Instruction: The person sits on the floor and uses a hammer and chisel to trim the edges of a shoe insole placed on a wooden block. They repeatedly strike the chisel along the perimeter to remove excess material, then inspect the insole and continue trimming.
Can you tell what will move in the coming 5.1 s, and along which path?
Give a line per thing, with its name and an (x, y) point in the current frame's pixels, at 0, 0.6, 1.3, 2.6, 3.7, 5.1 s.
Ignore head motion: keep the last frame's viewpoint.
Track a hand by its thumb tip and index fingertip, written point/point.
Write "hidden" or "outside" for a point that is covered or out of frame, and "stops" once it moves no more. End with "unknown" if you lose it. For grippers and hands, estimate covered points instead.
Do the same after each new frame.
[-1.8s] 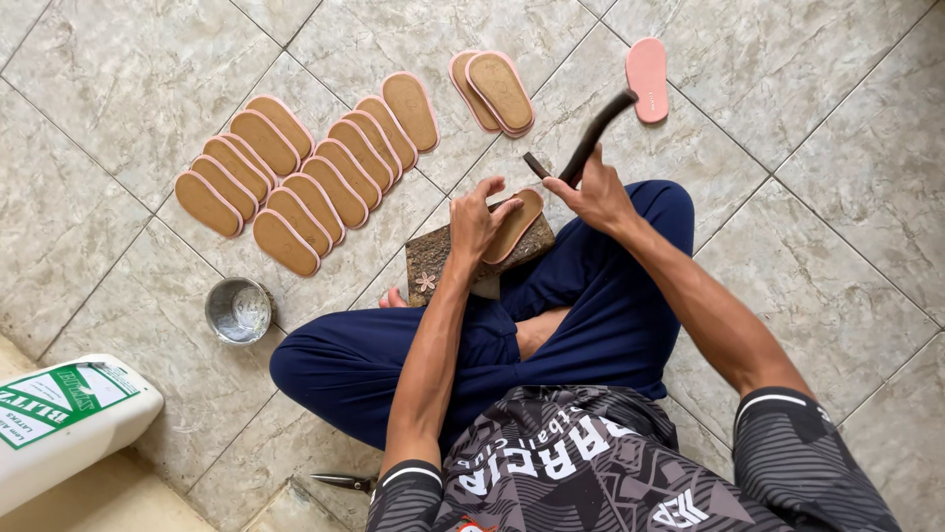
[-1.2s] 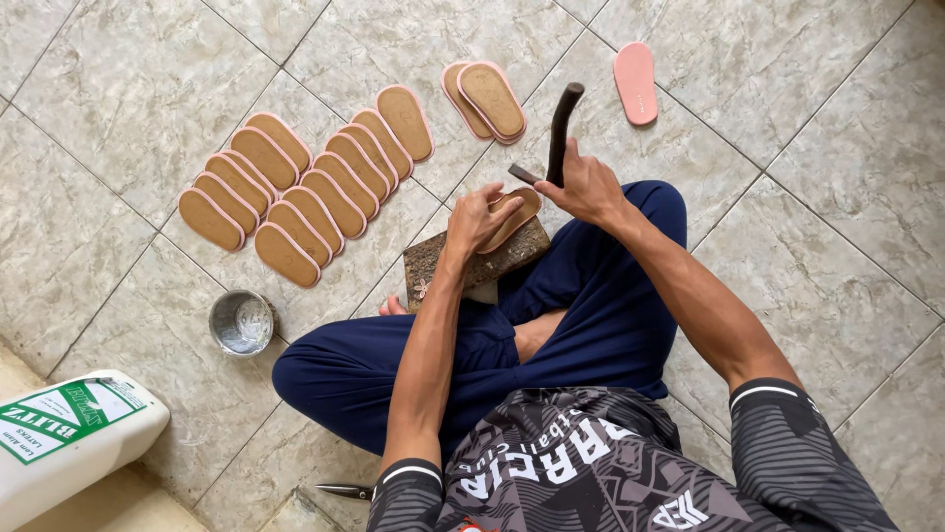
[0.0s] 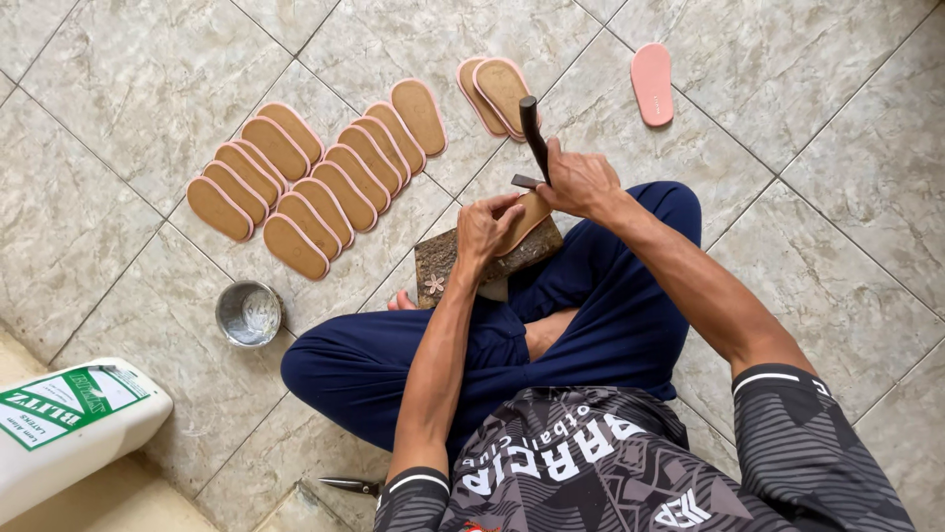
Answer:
dark cobbler's hammer: (536, 145) (548, 148) (546, 149) (603, 169) (543, 204) (533, 206)
pink and tan insole: (523, 220) (520, 219) (515, 218) (514, 217) (515, 251) (505, 238)
left hand: (526, 201)/(518, 189) (525, 205)/(500, 180) (521, 213)/(487, 187) (514, 229)/(486, 210) (537, 266)/(507, 234) (537, 260)/(517, 237)
right hand: (538, 184)/(556, 133) (543, 191)/(566, 153) (534, 188)/(560, 148) (555, 195)/(588, 171) (538, 233)/(553, 225) (537, 234)/(542, 220)

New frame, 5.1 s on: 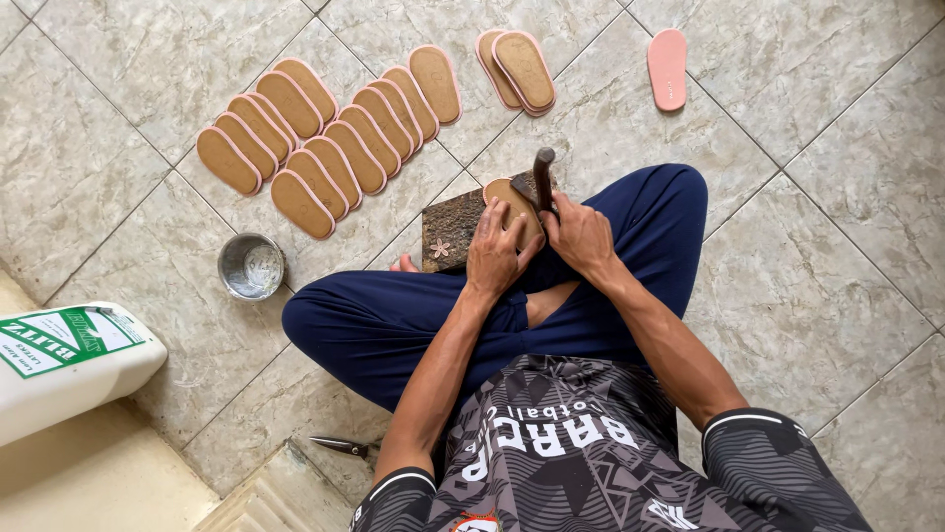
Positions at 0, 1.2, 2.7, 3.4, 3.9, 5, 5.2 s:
dark cobbler's hammer: (543, 182) (543, 171) (648, 187) (649, 174) (661, 186) (674, 190) (670, 186)
pink and tan insole: (514, 211) (514, 205) (504, 236) (522, 261) (508, 210) (511, 278) (514, 280)
left hand: (543, 235)/(525, 211) (519, 240)/(525, 207) (501, 226)/(502, 217) (523, 251)/(521, 242) (489, 202)/(475, 188) (526, 267)/(518, 252) (529, 272)/(521, 255)
right hand: (545, 210)/(551, 196) (543, 201)/(549, 188) (586, 212)/(589, 211) (588, 238)/(594, 238) (587, 219)/(599, 206) (589, 260)/(602, 241) (591, 260)/(603, 246)

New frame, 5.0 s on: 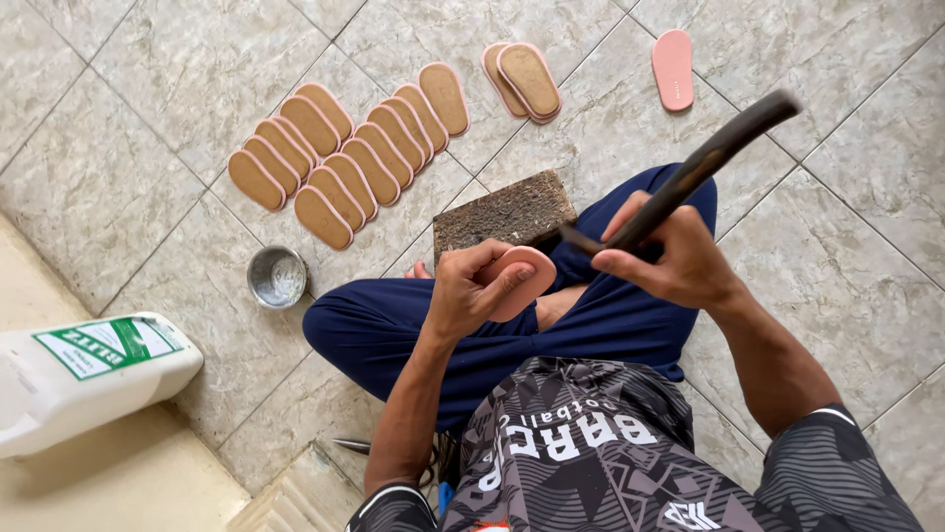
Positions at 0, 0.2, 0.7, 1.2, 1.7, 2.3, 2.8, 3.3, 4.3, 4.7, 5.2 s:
dark cobbler's hammer: (675, 188) (670, 184) (692, 204) (655, 240) (679, 211) (700, 223) (659, 204) (650, 185) (658, 206) stops
pink and tan insole: (517, 281) (520, 282) (535, 262) (491, 215) (489, 219) (499, 218) (483, 224) (488, 223) (543, 291) (528, 282) (529, 316)
left hand: (531, 269)/(524, 255) (533, 274)/(526, 258) (542, 272)/(537, 255) (510, 229)/(517, 219) (497, 234)/(513, 232) (503, 230)/(523, 232) (508, 253)/(510, 241) (514, 254)/(518, 243) (547, 274)/(544, 268) (531, 260)/(535, 247) (539, 279)/(545, 268)
right hand: (593, 260)/(606, 242) (595, 261)/(608, 246) (581, 279)/(607, 231) (549, 252)/(579, 229) (581, 239)/(602, 222) (600, 235)/(621, 215) (582, 265)/(606, 234) (587, 258)/(604, 232) (569, 258)/(600, 220) (580, 255)/(604, 220) (593, 279)/(617, 241)

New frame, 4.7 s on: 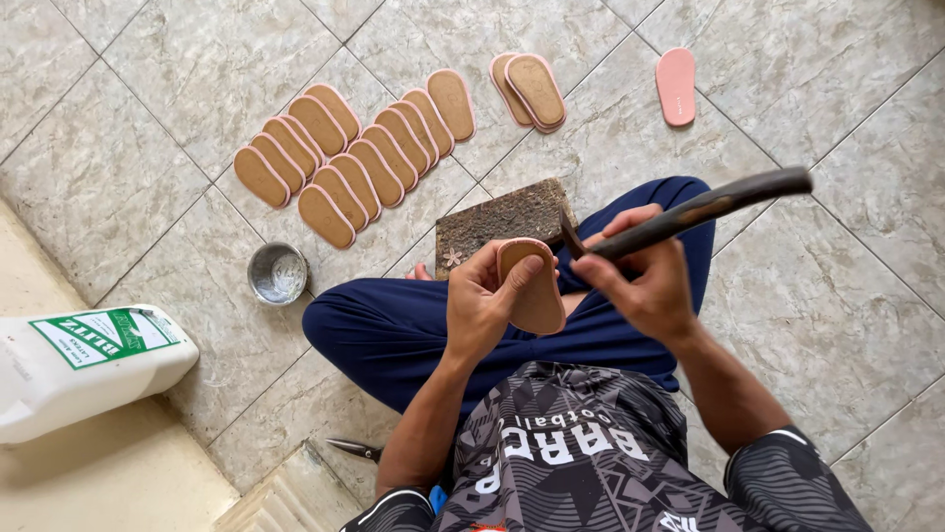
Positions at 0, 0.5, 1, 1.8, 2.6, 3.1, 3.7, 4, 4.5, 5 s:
dark cobbler's hammer: (672, 222) (667, 220) (672, 216) (682, 237) (666, 213) (707, 276) (713, 263) (669, 211) (652, 213) (624, 202)
pink and tan insole: (532, 287) (531, 320) (526, 325) (532, 303) (521, 212) (560, 158) (677, 88) stops
pink and tan insole: (536, 90) (536, 90) (536, 90) (536, 90) (536, 90) (536, 90) (536, 90) (537, 90) (535, 79) (541, 157)
left hand: (535, 265)/(539, 252) (543, 283)/(548, 273) (542, 279)/(551, 275) (535, 269)/(543, 262) (503, 246)/(493, 214) (554, 193)/(546, 163) (541, 172)/(534, 158) (537, 107)/(504, 78) (507, 81)/(495, 81) (533, 203)/(525, 176)
right hand: (583, 262)/(608, 229) (595, 286)/(619, 249) (599, 283)/(621, 250) (591, 274)/(622, 243) (572, 245)/(593, 227) (629, 270)/(647, 262) (659, 253)/(660, 247) (621, 210)/(621, 204) (594, 218)/(607, 200) (563, 188)/(576, 166)

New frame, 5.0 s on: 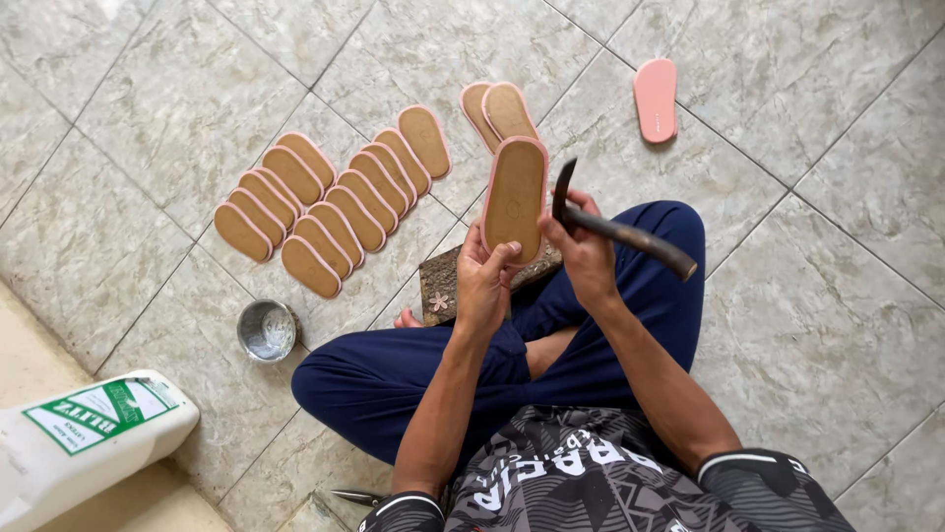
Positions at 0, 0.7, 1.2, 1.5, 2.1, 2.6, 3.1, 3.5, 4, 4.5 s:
dark cobbler's hammer: (610, 231) (644, 205) (559, 155) (541, 166) (537, 166) (568, 155) (540, 171) stops
pink and tan insole: (515, 201) (511, 235) (520, 234) stops
left hand: (515, 242)/(504, 213) (506, 234)/(498, 229) (525, 228)/(518, 219) (523, 227)/(524, 219) (524, 225)/(514, 219) (526, 221)/(519, 205) (524, 226)/(515, 214) (521, 227)/(516, 215) (521, 226)/(513, 214) (522, 225)/(506, 208)
right hand: (545, 221)/(557, 195) (593, 227)/(610, 207) (540, 204)/(576, 121) (536, 213)/(563, 171) (529, 219)/(555, 165) (548, 202)/(585, 168) (538, 224)/(567, 176) (536, 216)/(566, 177) (536, 211)/(568, 174) (534, 219)/(568, 171)

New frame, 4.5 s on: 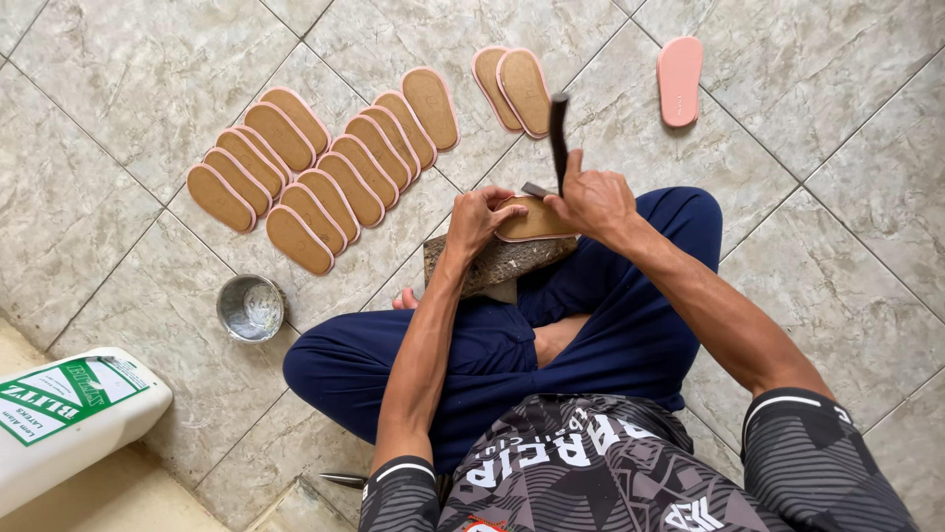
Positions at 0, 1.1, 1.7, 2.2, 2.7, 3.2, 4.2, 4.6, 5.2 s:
dark cobbler's hammer: (558, 146) (546, 142) (566, 139) (539, 156) (540, 145) (559, 143) (546, 141) (551, 148) (559, 141)
left hand: (530, 204)/(513, 184) (529, 205)/(519, 194) (526, 208)/(500, 177) (522, 208)/(509, 199) (518, 206)/(509, 196) (516, 208)/(497, 194) (519, 196)/(513, 188) stops
right hand: (543, 198)/(582, 149) (536, 194)/(569, 137) (548, 191)/(587, 136) (535, 202)/(559, 155) (529, 194)/(560, 145) (536, 188)/(570, 137) (534, 187)/(564, 133) (539, 198)/(566, 146) (537, 192)/(576, 142)

